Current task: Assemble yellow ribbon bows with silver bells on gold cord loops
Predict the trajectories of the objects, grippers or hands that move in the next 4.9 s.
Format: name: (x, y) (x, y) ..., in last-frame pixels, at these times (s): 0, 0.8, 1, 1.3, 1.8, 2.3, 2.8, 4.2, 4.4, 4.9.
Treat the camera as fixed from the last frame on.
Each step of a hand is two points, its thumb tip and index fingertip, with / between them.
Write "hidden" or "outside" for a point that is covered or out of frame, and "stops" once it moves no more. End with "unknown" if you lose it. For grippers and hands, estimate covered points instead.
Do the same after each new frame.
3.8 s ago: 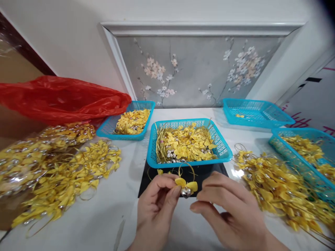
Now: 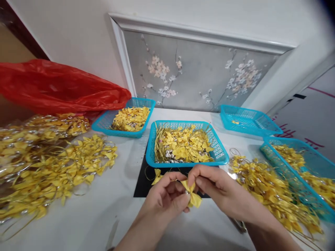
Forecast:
yellow ribbon bow with silver bell: (191, 195) (184, 190) (184, 188) (188, 185) (184, 187) (185, 192) (182, 190) (184, 189) (180, 188) (178, 193)
left hand: (191, 193)/(189, 181) (180, 182)/(180, 192) (182, 181)/(181, 192) (183, 188)/(186, 201) (183, 187)/(181, 188) (183, 188)/(180, 190) (179, 181)/(178, 182) (182, 179)/(181, 188) (179, 178)/(175, 179) (186, 196)/(185, 201)
right hand: (193, 177)/(190, 190) (182, 180)/(185, 192) (184, 179)/(185, 190) (191, 176)/(190, 187) (187, 183)/(186, 193) (184, 183)/(185, 195) (181, 180)/(183, 193) (185, 175)/(186, 190) (192, 172)/(184, 175) (182, 184)/(183, 191)

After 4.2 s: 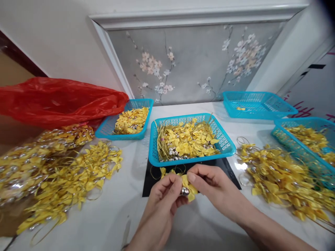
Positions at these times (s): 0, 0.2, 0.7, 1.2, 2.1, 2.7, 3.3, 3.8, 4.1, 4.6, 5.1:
yellow ribbon bow with silver bell: (187, 187) (183, 187) (181, 192) (180, 201) (127, 198) hidden hidden hidden hidden hidden hidden
left hand: (184, 177)/(184, 187) (180, 177)/(178, 177) (189, 195)/(189, 200) (192, 202)/(187, 212) (129, 196)/(116, 190) (58, 237)/(76, 221) unknown
right hand: (187, 173)/(190, 188) (194, 169)/(186, 173) (185, 183)/(186, 190) (185, 190)/(188, 197) (198, 187)/(197, 184) (191, 194)/(190, 198) (186, 200)/(181, 208) (190, 192)/(185, 201) (203, 144)/(198, 147) (197, 143)/(195, 147) (187, 177)/(187, 178)

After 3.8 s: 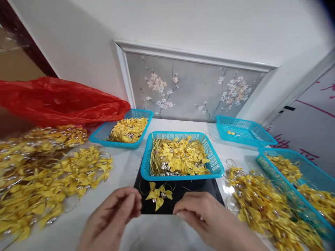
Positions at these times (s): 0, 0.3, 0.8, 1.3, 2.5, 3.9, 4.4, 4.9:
yellow ribbon bow with silver bell: hidden hidden hidden (174, 206) (173, 206) (178, 209) (177, 216) (177, 214)
left hand: (135, 196)/(133, 194) (167, 191)/(170, 193) (172, 197)/(173, 202) (172, 208)/(177, 204) (166, 196)/(171, 203) (175, 207)/(178, 211) (178, 209)/(177, 212) (178, 203)/(178, 212)
right hand: (180, 212)/(175, 223) (197, 163)/(192, 165) (192, 161)/(190, 164) (180, 195)/(180, 196) (179, 204)/(186, 217) (180, 199)/(178, 211) (178, 201)/(178, 214) (177, 199)/(177, 212)

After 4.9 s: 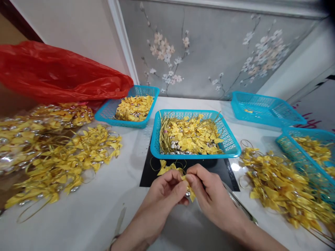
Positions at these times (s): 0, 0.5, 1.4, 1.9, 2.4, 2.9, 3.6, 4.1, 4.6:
yellow ribbon bow with silver bell: (188, 189) (179, 177) (183, 178) (183, 181) (180, 180) (186, 179) (187, 183) stops
left hand: (190, 180)/(189, 187) (178, 172)/(176, 182) (180, 174)/(179, 175) (180, 172)/(178, 174) (177, 173)/(179, 179) (169, 170)/(179, 176) (186, 185)/(184, 191) (177, 176)/(182, 177) (186, 180)/(176, 171)
right hand: (188, 175)/(188, 186) (182, 186)/(180, 182) (189, 175)/(193, 187) (187, 181)/(189, 187) (180, 190)/(189, 199) (191, 178)/(194, 188) (192, 178)/(193, 189) (193, 177)/(196, 192) (193, 177)/(191, 178)

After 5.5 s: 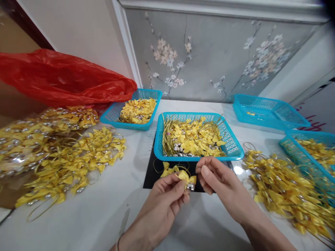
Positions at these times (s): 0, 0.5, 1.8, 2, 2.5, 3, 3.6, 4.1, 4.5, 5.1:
yellow ribbon bow with silver bell: (187, 180) (188, 182) (189, 186) (188, 183) (192, 188) (194, 200) (199, 203) (201, 201) (188, 184) (186, 189)
left hand: (189, 182)/(183, 178) (193, 183)/(190, 183) (196, 185)/(194, 187) (194, 181)/(189, 182) (189, 181)/(183, 171) (184, 201)/(191, 205) (190, 197)/(196, 204) (194, 194)/(194, 197) (187, 180)/(184, 180) (185, 174)/(184, 186)
right hand: (201, 167)/(198, 173) (192, 174)/(199, 187) (192, 177)/(198, 188) (196, 169)/(196, 179) (202, 169)/(197, 165) (203, 200)/(200, 207) (199, 200)/(204, 203) (201, 195)/(200, 208) (199, 187)/(204, 182) (192, 185)/(194, 196)

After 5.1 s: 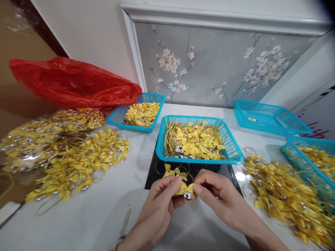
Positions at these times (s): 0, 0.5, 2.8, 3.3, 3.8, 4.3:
yellow ribbon bow with silver bell: hidden hidden hidden hidden (200, 163) (184, 190)
right hand: (193, 187)/(194, 197) (192, 185)/(195, 197) (223, 134)/(216, 139) (209, 140)/(207, 144) (206, 151)/(207, 159) (194, 175)/(190, 176)

